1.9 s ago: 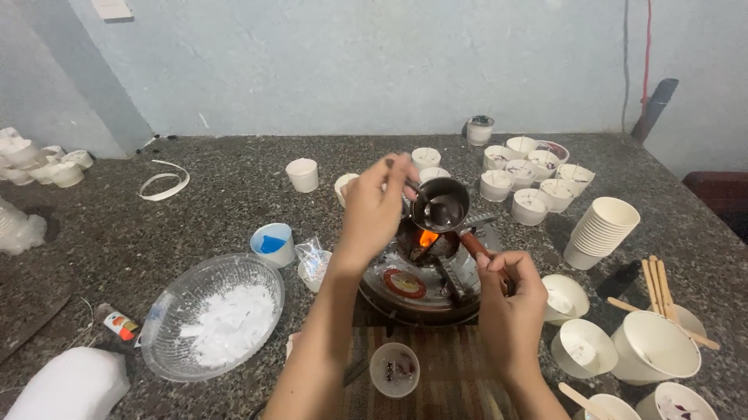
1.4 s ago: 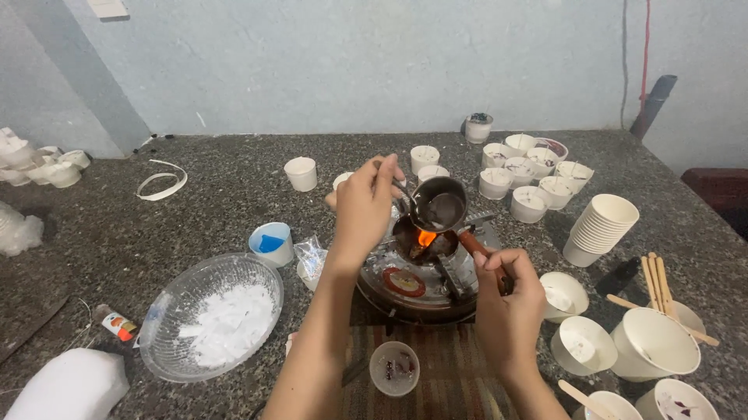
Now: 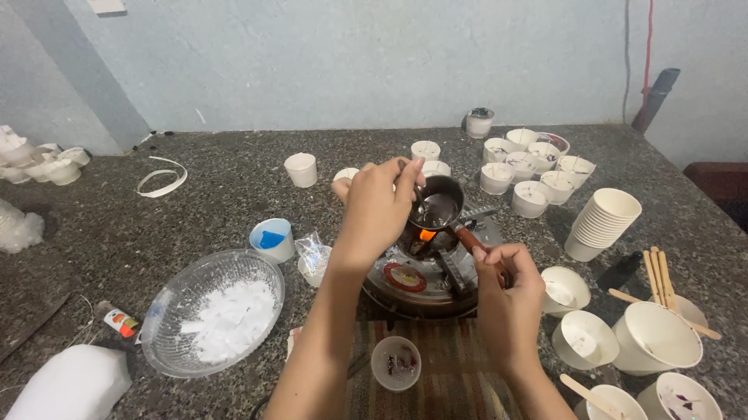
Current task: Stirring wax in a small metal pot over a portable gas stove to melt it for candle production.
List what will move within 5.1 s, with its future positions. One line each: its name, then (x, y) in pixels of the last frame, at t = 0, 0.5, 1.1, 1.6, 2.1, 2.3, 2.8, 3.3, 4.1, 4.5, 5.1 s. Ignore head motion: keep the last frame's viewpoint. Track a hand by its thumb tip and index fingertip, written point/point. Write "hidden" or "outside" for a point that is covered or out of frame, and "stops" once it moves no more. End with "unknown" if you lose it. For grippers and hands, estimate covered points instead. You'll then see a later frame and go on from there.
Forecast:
metal spoon: (420, 198) (424, 205) (421, 195) (418, 208) (417, 202) (421, 201) (418, 208) (416, 208) (425, 203) (418, 195) (401, 194)
left hand: (420, 162)/(423, 190) (427, 168)/(437, 182) (423, 166)/(429, 171) (421, 164)/(420, 173) (422, 167)/(420, 184) (427, 170)/(432, 176) (424, 166)/(423, 179) (422, 169)/(419, 182) (429, 172)/(432, 193) (422, 164)/(422, 171) (389, 159)/(397, 179)

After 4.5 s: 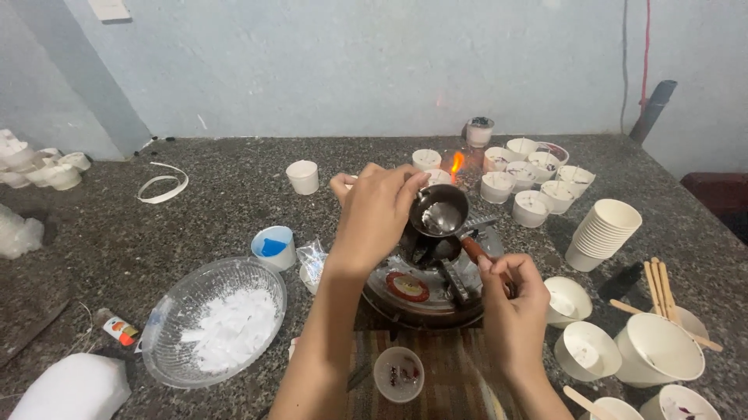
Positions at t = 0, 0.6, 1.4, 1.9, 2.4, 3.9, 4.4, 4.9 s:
small metal pot with wooden handle: (441, 212) (430, 223) (434, 221) (433, 225) (439, 221) hidden hidden (476, 273)
metal spoon: (422, 205) (404, 204) (413, 216) (413, 216) (413, 216) hidden hidden (446, 270)
black-handled scissors: hidden hidden (315, 414) (317, 412) (310, 412) (342, 173) (345, 174) (351, 166)
small burning fuel piece: (456, 173) (456, 173) (456, 173) (456, 173) (456, 173) (456, 173) (456, 173) (398, 173)
left hand: (426, 175)/(425, 181) (393, 170)/(401, 189) (292, 80)/(313, 132) outside/(296, 413) outside/(301, 413) (333, 163)/(344, 160) (335, 164)/(344, 165) (337, 166)/(352, 164)

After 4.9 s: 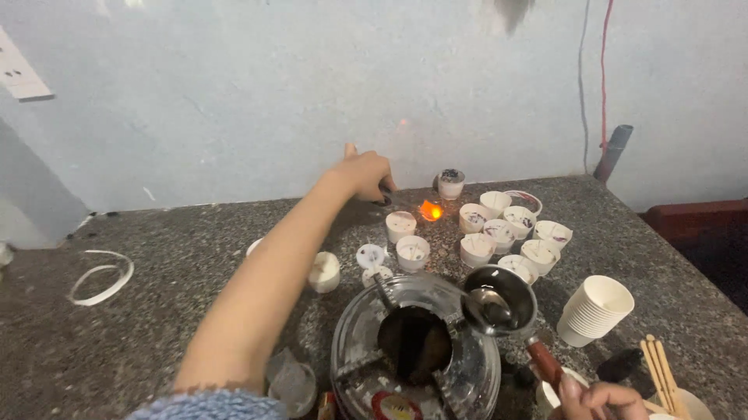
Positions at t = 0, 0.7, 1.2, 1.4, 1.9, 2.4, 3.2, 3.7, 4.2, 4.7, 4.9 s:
small metal pot with wooden handle: (499, 301) (516, 245) (500, 244) (480, 249) (462, 260) (461, 258) (465, 250) (462, 254) stops
metal spoon: (471, 296) (486, 236) (469, 234) (453, 244) (444, 252) (444, 252) (444, 252) (444, 252) (449, 254) (455, 255) (459, 253)
black-handled scissors: (387, 196) (394, 259) (396, 254) (360, 282) (352, 376) (317, 383) stops
small burning fuel piece: (432, 212) (433, 275) (446, 274) (454, 276) stops
left hand: (375, 196)/(388, 195) (372, 260)/(388, 251) (371, 256)/(389, 243) (338, 282)/(352, 273) (321, 389)/(333, 381) (375, 345)/(351, 340) (426, 223)/(405, 227) (446, 224)/(444, 215) (460, 224)/(461, 242) (462, 221)/(456, 249) (467, 228)/(467, 246)
right hand: (571, 386)/(591, 399) (563, 299)/(573, 314) (549, 292)/(558, 304) (533, 291)/(540, 299) (515, 289)/(519, 294) (511, 290)/(517, 297) (515, 295)/(520, 304) (510, 291)/(521, 300) (503, 292)/(509, 300) (501, 299)/(505, 307) (502, 297)/(507, 306)

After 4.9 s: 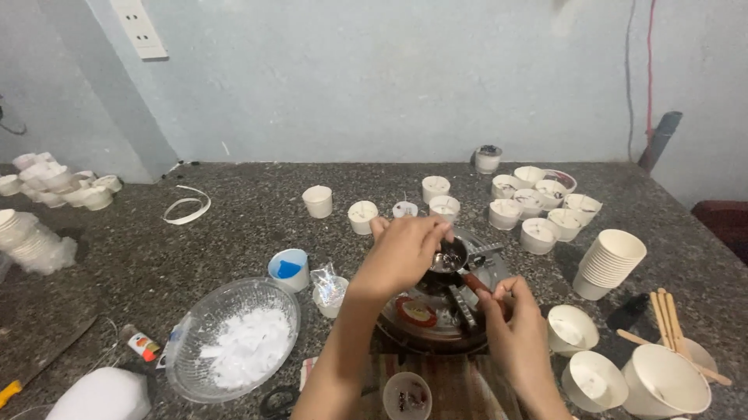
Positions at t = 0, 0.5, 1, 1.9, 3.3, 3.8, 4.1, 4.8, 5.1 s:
metal spoon: (442, 251) (435, 253) (428, 244) (418, 239) (421, 230) (419, 237) (421, 218) (418, 233) (416, 236)
left hand: (448, 224)/(449, 243) (441, 215)/(436, 247) (430, 214)/(426, 238) (382, 208)/(401, 221) (416, 199)/(419, 217) (375, 204)/(394, 218) (394, 186)/(411, 199) (402, 198)/(415, 217) (400, 199)/(408, 218)
right hand: (487, 296)/(494, 305) (485, 306)/(490, 283) (490, 296)/(482, 276) (488, 303)/(482, 276) (486, 303)/(476, 276) stops

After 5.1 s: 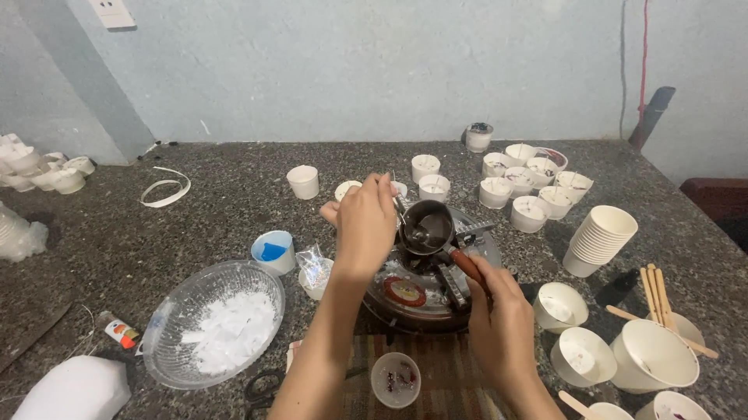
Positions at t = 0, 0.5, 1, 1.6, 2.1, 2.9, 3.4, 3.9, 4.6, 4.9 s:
metal spoon: (404, 217) (412, 222) (417, 210) (418, 214) (420, 224) (434, 227) (428, 231) (428, 221) (430, 232) (405, 253)
left hand: (386, 177)/(395, 198) (396, 179)/(406, 203) (402, 175)/(414, 194) (405, 177)/(415, 193) (418, 184)/(417, 198) (432, 191)/(431, 219) (422, 190)/(418, 220) (420, 191)/(415, 212) (421, 200)/(425, 215) (417, 183)/(404, 153)

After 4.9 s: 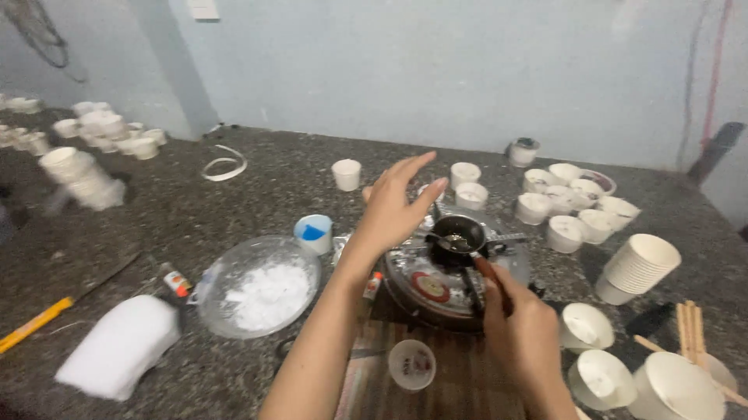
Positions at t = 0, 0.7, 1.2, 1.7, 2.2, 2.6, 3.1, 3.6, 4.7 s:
small white wax chunk: hidden hidden hidden hidden (290, 298) (285, 283) (452, 227) (460, 236) (460, 236)
left hand: (443, 185)/(433, 157) (277, 305)/(284, 277) (280, 315)/(284, 298) (287, 294)/(280, 296) (289, 312)/(284, 295) (276, 296)/(269, 289) (443, 227)/(440, 227) (423, 236)/(408, 222) (446, 208)/(421, 161)

